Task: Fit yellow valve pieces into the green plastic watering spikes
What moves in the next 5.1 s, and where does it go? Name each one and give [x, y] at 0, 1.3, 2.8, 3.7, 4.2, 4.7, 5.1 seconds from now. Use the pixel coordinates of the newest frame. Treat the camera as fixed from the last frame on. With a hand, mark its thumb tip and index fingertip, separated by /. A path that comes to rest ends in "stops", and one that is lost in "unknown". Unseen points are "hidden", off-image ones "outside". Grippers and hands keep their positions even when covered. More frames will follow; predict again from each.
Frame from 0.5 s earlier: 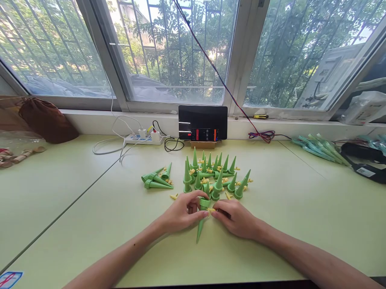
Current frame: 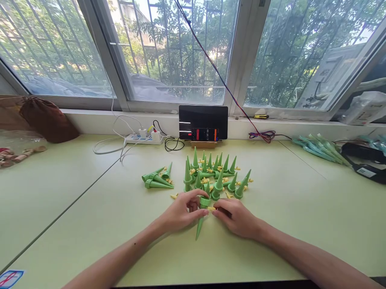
right hand: [214, 211]/[217, 218] [214, 209]/[214, 210] [214, 208]/[212, 210] [216, 210]/[219, 221] [214, 209]/[219, 220] [214, 210]/[212, 212] [215, 209]/[213, 213]

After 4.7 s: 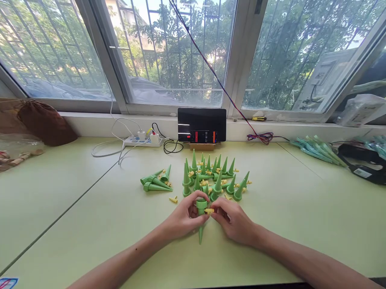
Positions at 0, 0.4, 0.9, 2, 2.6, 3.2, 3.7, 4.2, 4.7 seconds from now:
left hand: [210, 215]/[209, 204] [209, 217]/[209, 205] [209, 218]/[210, 206] [210, 220]/[209, 211] stops
right hand: [213, 212]/[212, 215] [214, 211]/[212, 216] [215, 211]/[213, 218] [214, 212]/[213, 218] [214, 213]/[214, 221] stops

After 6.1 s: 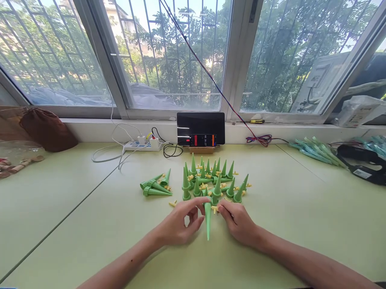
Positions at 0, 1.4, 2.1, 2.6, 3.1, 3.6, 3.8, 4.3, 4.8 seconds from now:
green plastic watering spike: [207, 218] [174, 192] [178, 184] [181, 182] stops
green plastic watering spike: [166, 179] [166, 179] [166, 179] [166, 179] [166, 179] [166, 180] [166, 177] [165, 170] [163, 173]
left hand: [201, 219]/[211, 203] [176, 189]/[175, 195] [180, 185]/[177, 191] [181, 189]/[182, 183] [166, 180]/[167, 177] [169, 182]/[168, 181] [169, 179]/[168, 178] [169, 176]/[164, 174] [174, 179]/[164, 180]
right hand: [220, 206]/[223, 218] [218, 211]/[229, 223] [212, 221]/[226, 228] [211, 221]/[226, 232] [212, 221]/[227, 233] [213, 221]/[227, 229] [213, 221]/[227, 228] [214, 221]/[227, 230] [213, 227]/[225, 236]

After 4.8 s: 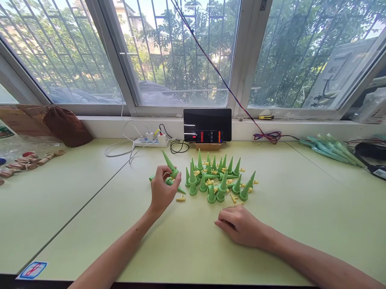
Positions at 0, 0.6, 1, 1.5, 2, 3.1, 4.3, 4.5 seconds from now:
green plastic watering spike: [171, 166] [164, 171] [182, 182] [195, 189] [203, 194] [205, 198] [208, 202] [207, 202]
yellow valve piece: [233, 198] [233, 198] [233, 197] [229, 202] [220, 209] [220, 210] [217, 208] [217, 208]
left hand: [180, 174]/[171, 174] [177, 178]/[165, 182] [188, 190]/[184, 196] [196, 201]/[199, 205] [203, 206]/[202, 197] [206, 211]/[204, 191] [215, 215]/[210, 207] [215, 215]/[212, 209]
right hand: [218, 220]/[230, 230] [230, 197]/[233, 207] [233, 198]/[234, 203] [230, 203]/[231, 207] [222, 212]/[223, 215] [224, 209]/[220, 214] [224, 213]/[220, 216] [224, 212]/[219, 216]

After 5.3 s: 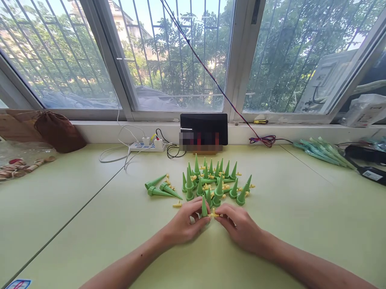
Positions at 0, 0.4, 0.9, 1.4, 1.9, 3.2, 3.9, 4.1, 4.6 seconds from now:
right hand: [218, 216]/[215, 219] [218, 217]/[215, 220] [219, 216]/[218, 224] [217, 217]/[216, 219] [218, 217]/[216, 223] [219, 216]/[225, 229] [217, 216]/[217, 224] [217, 216]/[219, 225] [218, 215]/[221, 227]

